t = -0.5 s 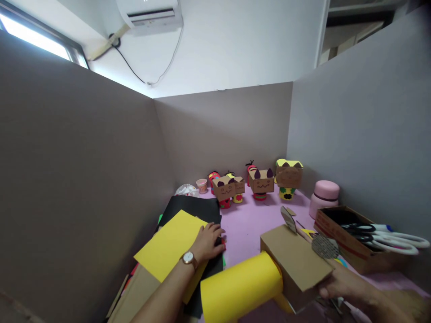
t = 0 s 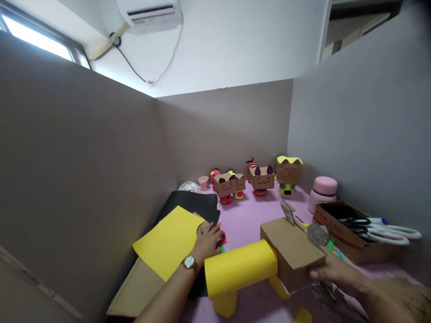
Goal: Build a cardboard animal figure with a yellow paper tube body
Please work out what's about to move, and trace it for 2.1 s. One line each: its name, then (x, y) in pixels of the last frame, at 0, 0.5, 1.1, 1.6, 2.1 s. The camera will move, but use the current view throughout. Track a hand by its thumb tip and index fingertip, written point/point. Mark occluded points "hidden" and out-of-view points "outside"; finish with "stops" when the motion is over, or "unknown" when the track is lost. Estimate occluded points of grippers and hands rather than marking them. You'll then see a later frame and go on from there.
left hand: (220, 247)/(221, 233) (222, 243)/(221, 236) (222, 244)/(222, 236) (221, 240)/(220, 233) (209, 300)/(204, 272)
right hand: (312, 270)/(281, 235) (310, 269)/(280, 231) (309, 270)/(280, 228) (308, 272)/(284, 224) (312, 285)/(284, 227)

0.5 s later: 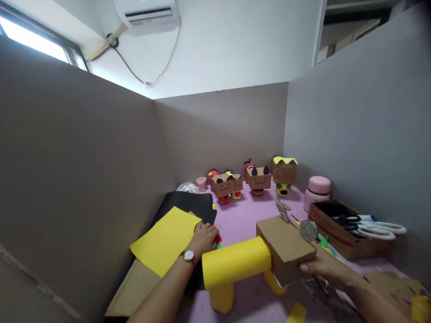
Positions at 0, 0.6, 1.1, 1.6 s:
left hand: (221, 243)/(219, 236) (220, 244)/(220, 236) (219, 240)/(219, 233) (207, 298)/(203, 271)
right hand: (303, 265)/(276, 229) (303, 266)/(276, 227) (302, 268)/(280, 223) (305, 280)/(280, 226)

